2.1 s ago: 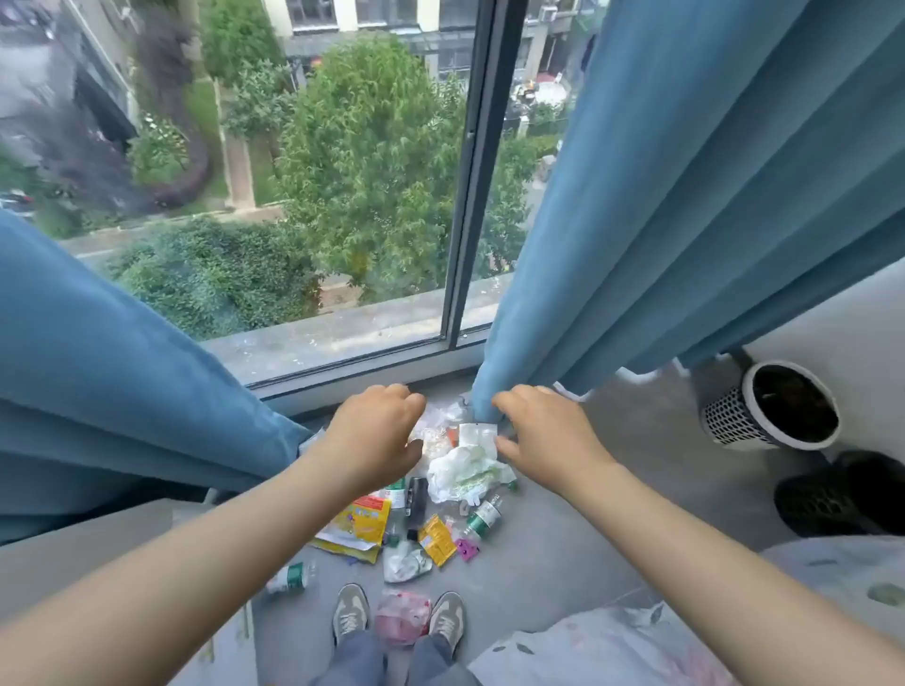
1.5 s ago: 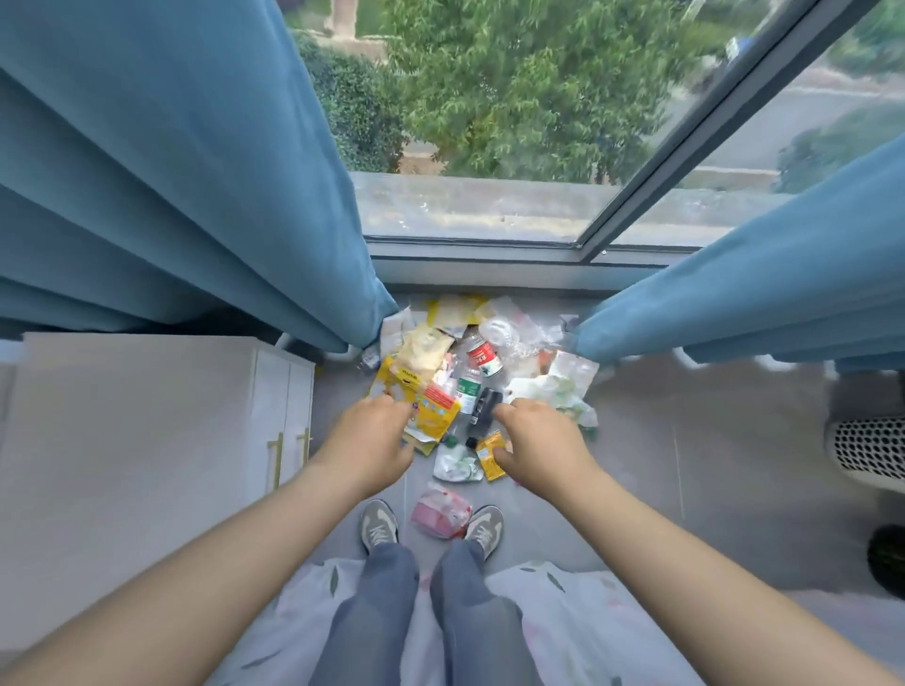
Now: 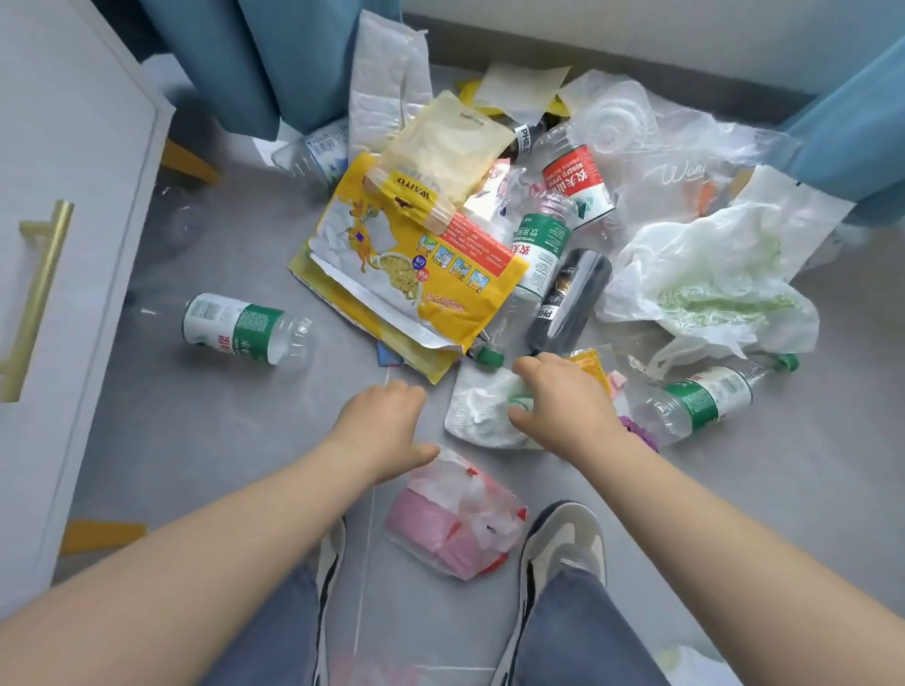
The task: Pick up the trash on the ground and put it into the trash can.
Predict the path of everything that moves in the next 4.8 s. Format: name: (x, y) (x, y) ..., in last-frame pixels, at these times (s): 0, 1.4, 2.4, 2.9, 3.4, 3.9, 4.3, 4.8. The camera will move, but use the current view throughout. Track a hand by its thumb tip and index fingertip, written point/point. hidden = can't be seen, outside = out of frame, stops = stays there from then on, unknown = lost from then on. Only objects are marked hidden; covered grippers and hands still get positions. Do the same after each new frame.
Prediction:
pink plastic bag: (455, 515) (436, 412) (438, 377) (446, 379) (486, 368) hidden hidden hidden
large yellow snack bag: (407, 269) (407, 269) (369, 260) (346, 291) (348, 341) hidden hidden hidden
crumpled white and green wrapper: (485, 407) (494, 394) (505, 392) (514, 389) (572, 374) outside hidden hidden
left hand: (442, 440)/(417, 402) (425, 363)/(419, 353) (441, 328)/(479, 255) (452, 312)/(459, 311) (466, 314)/(462, 313) unknown
right hand: (509, 401)/(514, 366) (493, 424)/(517, 387) (511, 419)/(537, 389) (518, 409)/(541, 384) (575, 406)/(585, 370) unknown

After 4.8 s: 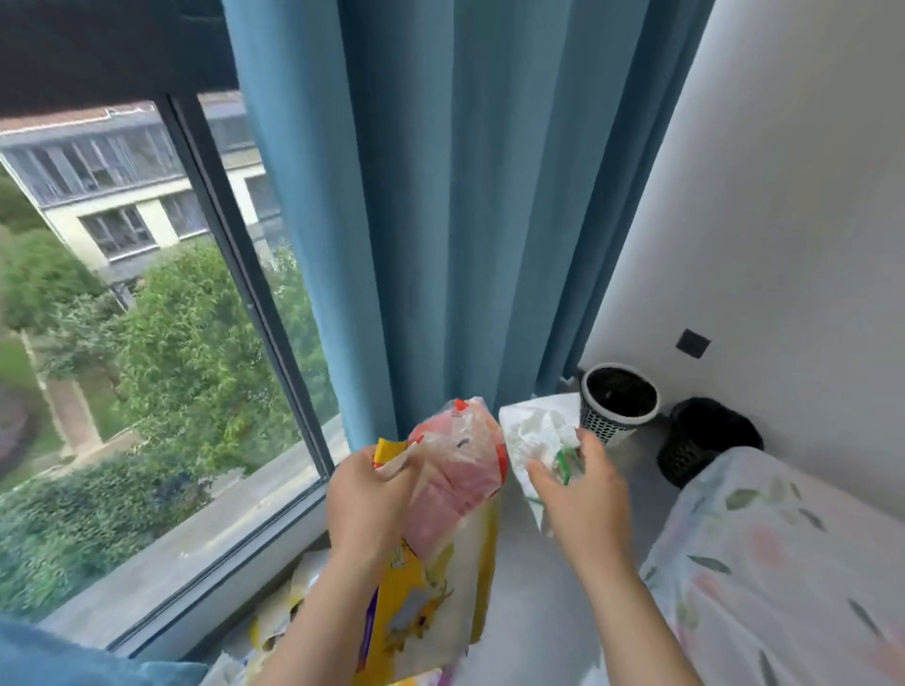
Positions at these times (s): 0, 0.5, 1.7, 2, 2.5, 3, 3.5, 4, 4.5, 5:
pink plastic bag: (452, 470) (605, 372) (713, 316) (731, 317) (743, 333) (719, 377) (692, 418) (715, 415) (717, 426) (693, 462)
large yellow snack bag: (420, 601) (592, 454) (680, 321) (706, 318) (718, 323) (700, 366) (678, 417) (700, 424) (707, 435) (689, 441)
crumpled white and green wrapper: (543, 441) (726, 366) (851, 318) (867, 312) (844, 339) (805, 381) (763, 424) (751, 448) (741, 452) (731, 451)
left hand: (413, 441)/(394, 482) (615, 323)/(593, 350) (738, 244)/(724, 251) (764, 245)/(755, 247) (778, 258)/(777, 258) (758, 311)/(759, 307) (731, 365)/(732, 362) (743, 372)/(742, 370) (738, 386)/(737, 384) (716, 411)/(706, 402)
right hand: (532, 455)/(558, 430) (737, 358)/(765, 341) (852, 294)/(862, 293) (870, 292)/(885, 285) (851, 309)/(861, 310) (819, 352)/(826, 361) (781, 400)/(787, 409) (767, 427)/(772, 434) (756, 431)/(762, 438) (745, 433)/(751, 437)

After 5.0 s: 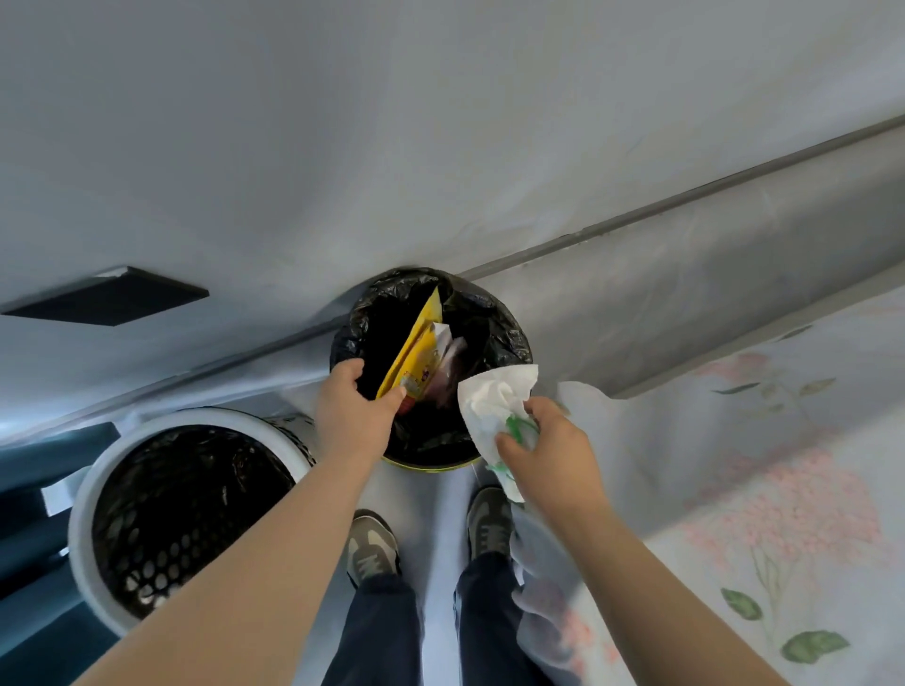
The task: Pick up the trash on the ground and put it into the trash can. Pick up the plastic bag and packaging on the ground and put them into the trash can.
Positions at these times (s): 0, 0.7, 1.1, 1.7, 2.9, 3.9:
crumpled white and green wrapper: (498, 417) (454, 404) (456, 393) (456, 393) (456, 393) hidden
left hand: (402, 383)/(360, 356) (390, 439)/(382, 399) (416, 455)/(411, 417) (367, 481)/(364, 483) unknown
right hand: (507, 429)/(517, 402) (462, 420)/(468, 396) (482, 431)/(478, 431) (507, 478)/(497, 460) unknown

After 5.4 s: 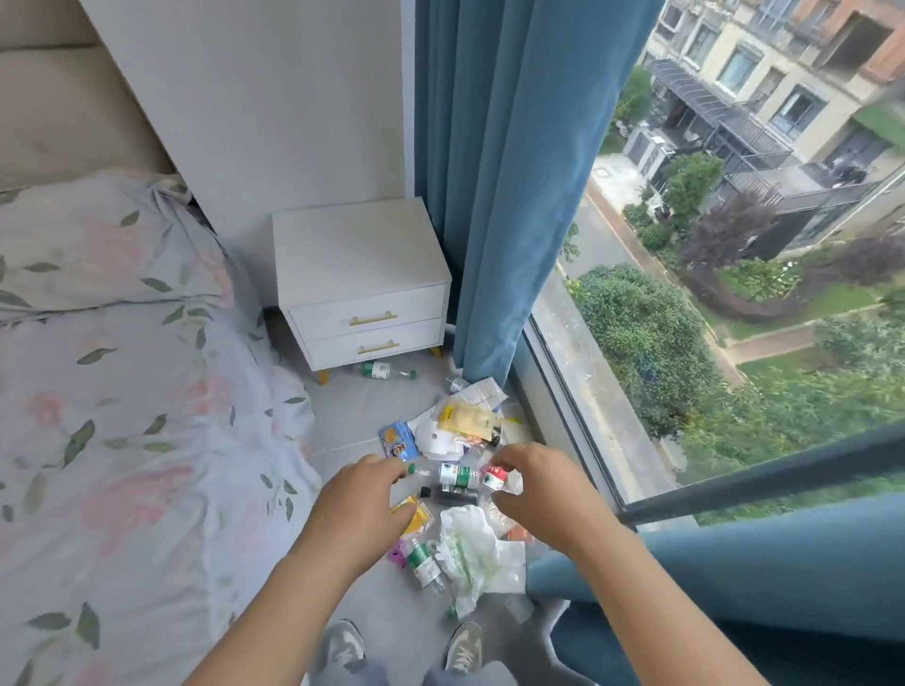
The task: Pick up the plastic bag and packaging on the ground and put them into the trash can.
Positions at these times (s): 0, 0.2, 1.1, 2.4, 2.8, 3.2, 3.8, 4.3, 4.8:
white plastic bag with green print: (471, 554) (471, 554) (471, 554) (471, 554) (471, 554) (463, 576) (474, 513) (476, 495) (486, 497)
left hand: (415, 490)/(410, 464) (402, 468)/(401, 448) (403, 488)/(399, 478) (414, 522)/(400, 502) (418, 517)/(403, 502) (418, 516)/(404, 501) (417, 515)/(401, 506) (417, 524)/(403, 506) (425, 502)/(411, 509)
right hand: (496, 484)/(487, 451) (467, 465)/(464, 441) (445, 495)/(444, 482) (451, 537)/(464, 504) (459, 601)/(455, 541) (472, 585)/(471, 536) (472, 526)/(488, 490) (474, 508)/(496, 491) (481, 509)/(499, 495)

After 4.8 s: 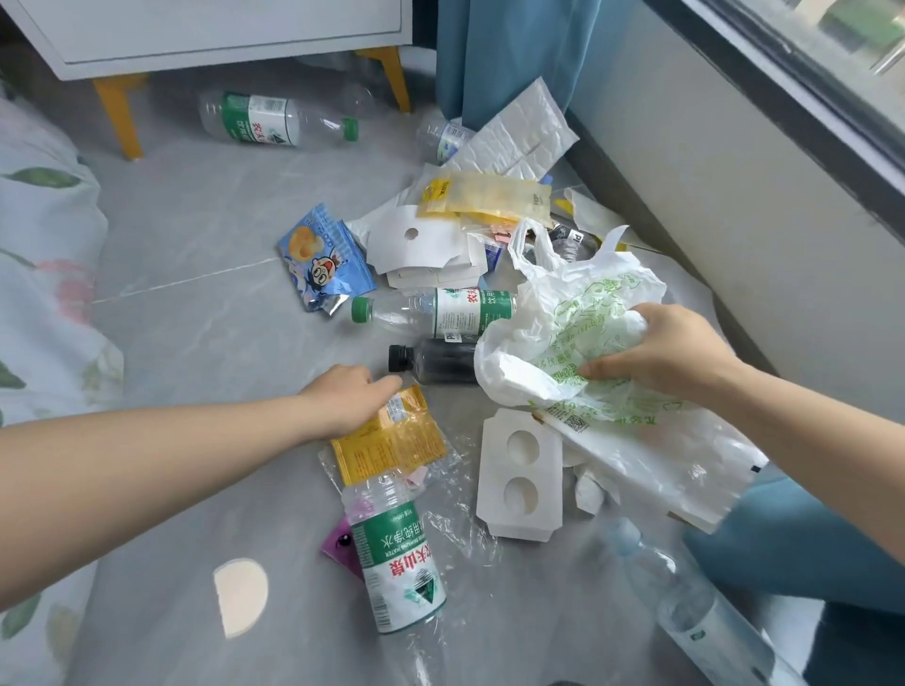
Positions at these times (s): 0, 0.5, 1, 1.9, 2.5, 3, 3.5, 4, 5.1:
small yellow packet with clear wrapper: (387, 437) (416, 430) (407, 435) (283, 167) hidden hidden hidden hidden hidden
white plastic bag with green print: (580, 339) (573, 326) (572, 332) outside hidden hidden hidden hidden hidden
left hand: (407, 380)/(370, 404) (441, 475)/(391, 390) (425, 468)/(400, 419) (324, 155)/(307, 156) unknown
right hand: (575, 369)/(612, 334) (567, 359)/(606, 317) (563, 363)/(601, 336) (548, 118)/(591, 101) unknown

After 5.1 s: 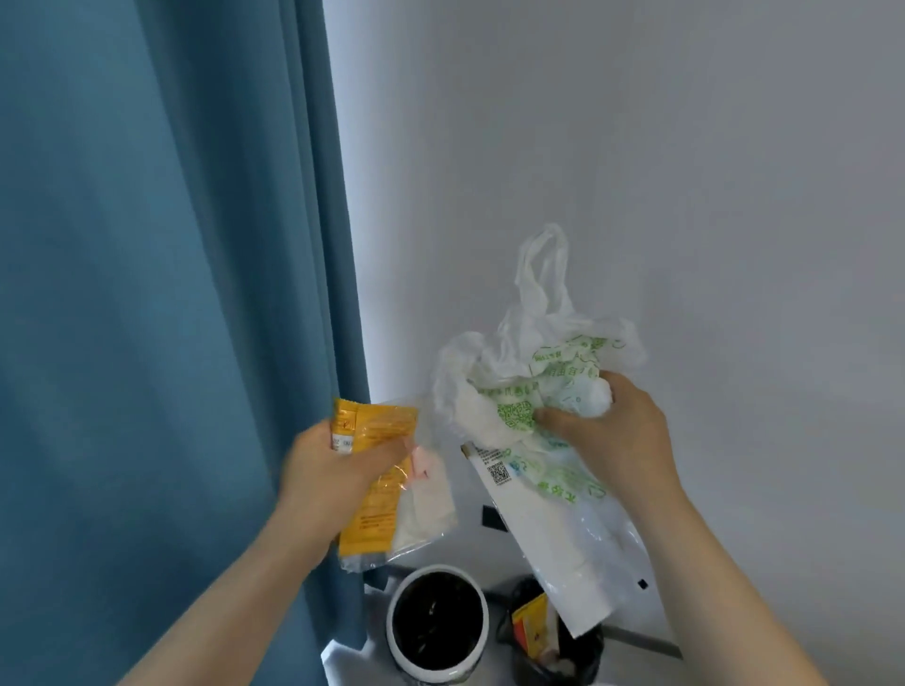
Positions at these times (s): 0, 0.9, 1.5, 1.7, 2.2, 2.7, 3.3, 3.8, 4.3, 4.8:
small yellow packet with clear wrapper: (385, 478) (482, 486) (519, 515) (516, 540) (518, 587) (514, 607) (509, 621) (510, 623) (512, 620) (540, 605)
white plastic bag with green print: (540, 396) (578, 480) (610, 552) (605, 580) (583, 611) (563, 623) (555, 621) (556, 624) (556, 627) (566, 628)
left hand: (408, 434)/(392, 435) (500, 468)/(493, 469) (527, 506)/(524, 503) (526, 531)/(522, 533) (525, 577)/(522, 579) (522, 598)/(519, 600) (517, 612)/(513, 612) (518, 613)/(513, 613) (520, 613)/(516, 610) (548, 594)/(541, 595)
right hand: (535, 413)/(566, 387) (576, 481)/(607, 476) (610, 560)/(632, 565) (607, 589)/(628, 594) (589, 619)/(607, 620) (569, 632)/(585, 629) (549, 635)/(571, 615) (559, 681)/(559, 638) (553, 644)/(557, 641) (564, 646)/(570, 636)

